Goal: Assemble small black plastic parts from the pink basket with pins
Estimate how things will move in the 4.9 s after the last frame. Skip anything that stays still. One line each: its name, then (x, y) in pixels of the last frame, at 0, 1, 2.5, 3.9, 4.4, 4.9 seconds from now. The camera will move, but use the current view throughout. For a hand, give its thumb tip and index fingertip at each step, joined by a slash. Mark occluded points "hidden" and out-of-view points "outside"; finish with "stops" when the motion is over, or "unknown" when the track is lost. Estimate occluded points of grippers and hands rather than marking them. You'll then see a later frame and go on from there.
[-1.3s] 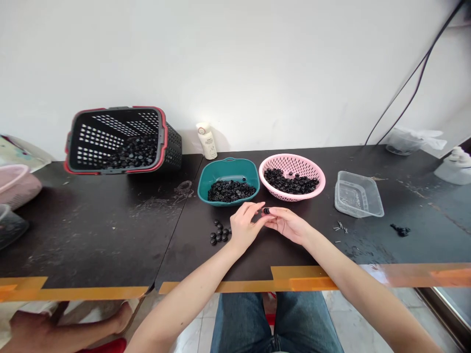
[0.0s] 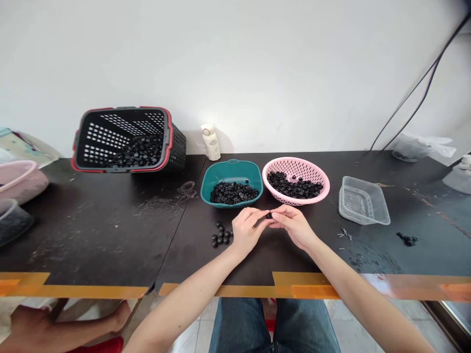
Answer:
small black plastic wheel assembly: (269, 215) (270, 217) (269, 217) (236, 233) stops
left hand: (269, 219)/(269, 212) (271, 221)/(273, 213) (272, 221)/(273, 212) (237, 194)/(238, 190) (237, 196)/(235, 195) (242, 177)/(241, 180)
right hand: (274, 215)/(274, 214) (276, 217)/(285, 216) (274, 215)/(285, 216) (357, 252)/(352, 248) (340, 238)/(339, 239) (286, 219)/(282, 215)

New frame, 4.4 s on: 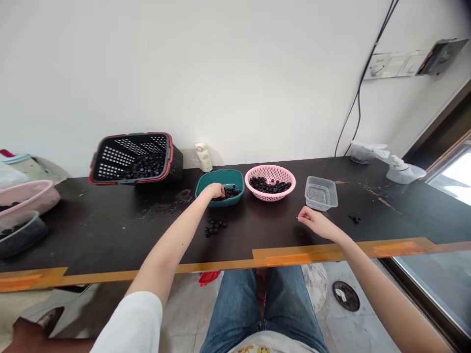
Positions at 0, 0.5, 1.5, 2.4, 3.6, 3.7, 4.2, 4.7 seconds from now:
small black plastic disc: hidden (226, 183) (250, 206) stops
small black plastic cap: hidden hidden hidden hidden (252, 179) (256, 182) (255, 204) (253, 203)
left hand: (225, 198)/(224, 197) (227, 180)/(227, 184) (249, 205)/(252, 206) (249, 202)/(253, 210) (249, 204)/(252, 204) (247, 204)/(250, 203) (248, 208)/(248, 203) (250, 209)/(252, 204)
right hand: (300, 219)/(300, 220) (257, 205)/(256, 205) (253, 204)/(250, 204) (253, 205)/(252, 207) (252, 182)/(254, 183) (255, 185)/(258, 183) (255, 205)/(254, 202) (253, 206)/(255, 204)

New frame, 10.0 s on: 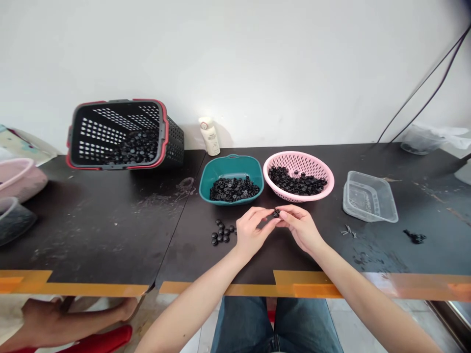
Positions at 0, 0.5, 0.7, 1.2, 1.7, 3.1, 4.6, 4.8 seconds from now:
right hand: (281, 215)/(279, 209) (280, 218)/(279, 212) (280, 219)/(278, 212) (285, 222)/(285, 217) (284, 222)/(284, 218) (282, 218)/(282, 217) (280, 217)/(275, 220) (279, 217)/(276, 219)

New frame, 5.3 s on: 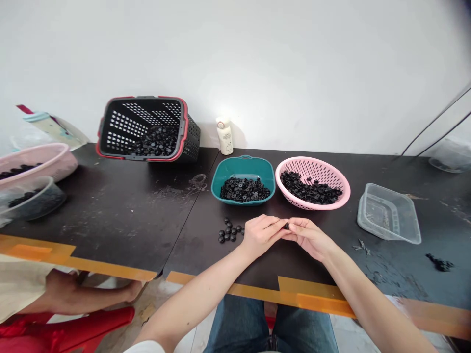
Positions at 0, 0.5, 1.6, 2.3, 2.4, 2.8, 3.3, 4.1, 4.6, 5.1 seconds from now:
small black plastic disc: hidden hidden hidden hidden hidden (279, 197) (293, 228) (291, 227) (289, 225) (287, 222)
small metal pin: hidden hidden hidden hidden hidden hidden hidden (301, 225) (334, 232) (297, 219)
left hand: (286, 231)/(288, 223) (286, 227)/(290, 217) (255, 234)/(255, 232) (242, 190)/(235, 187) (242, 189)/(236, 185) (279, 201)/(276, 196) (297, 231)/(294, 226) (298, 234)/(293, 227) (294, 231)/(292, 226) (294, 229)/(288, 222)
right hand: (290, 227)/(288, 226) (289, 221)/(287, 221) (282, 222)/(277, 220) (348, 230)/(331, 226) (366, 241)/(348, 236) (387, 261)/(379, 253) (355, 243)/(354, 246) (306, 224)/(302, 228) (340, 234)/(336, 231) (305, 223)/(299, 218)

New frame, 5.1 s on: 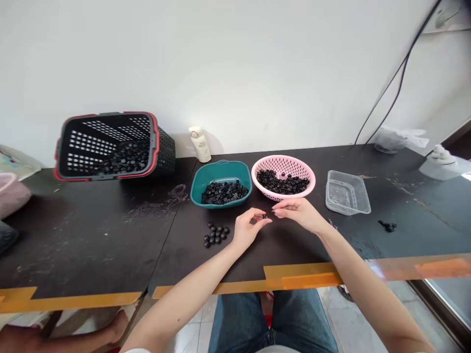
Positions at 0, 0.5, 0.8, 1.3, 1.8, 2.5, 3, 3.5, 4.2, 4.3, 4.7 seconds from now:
small black plastic cap: hidden hidden hidden hidden (268, 183) (264, 210) stops
left hand: (271, 221)/(266, 216) (274, 225)/(269, 220) (275, 228)/(270, 222) (266, 213)/(267, 210) (260, 213)/(259, 209) (264, 218)/(262, 212) stops
right hand: (278, 214)/(274, 211) (273, 220)/(279, 218) (272, 223)/(275, 216) (277, 179)/(274, 176) (270, 186)/(269, 181) (267, 210)/(267, 209) (266, 211)/(263, 208) (267, 213)/(264, 207) (266, 217)/(265, 209) stops

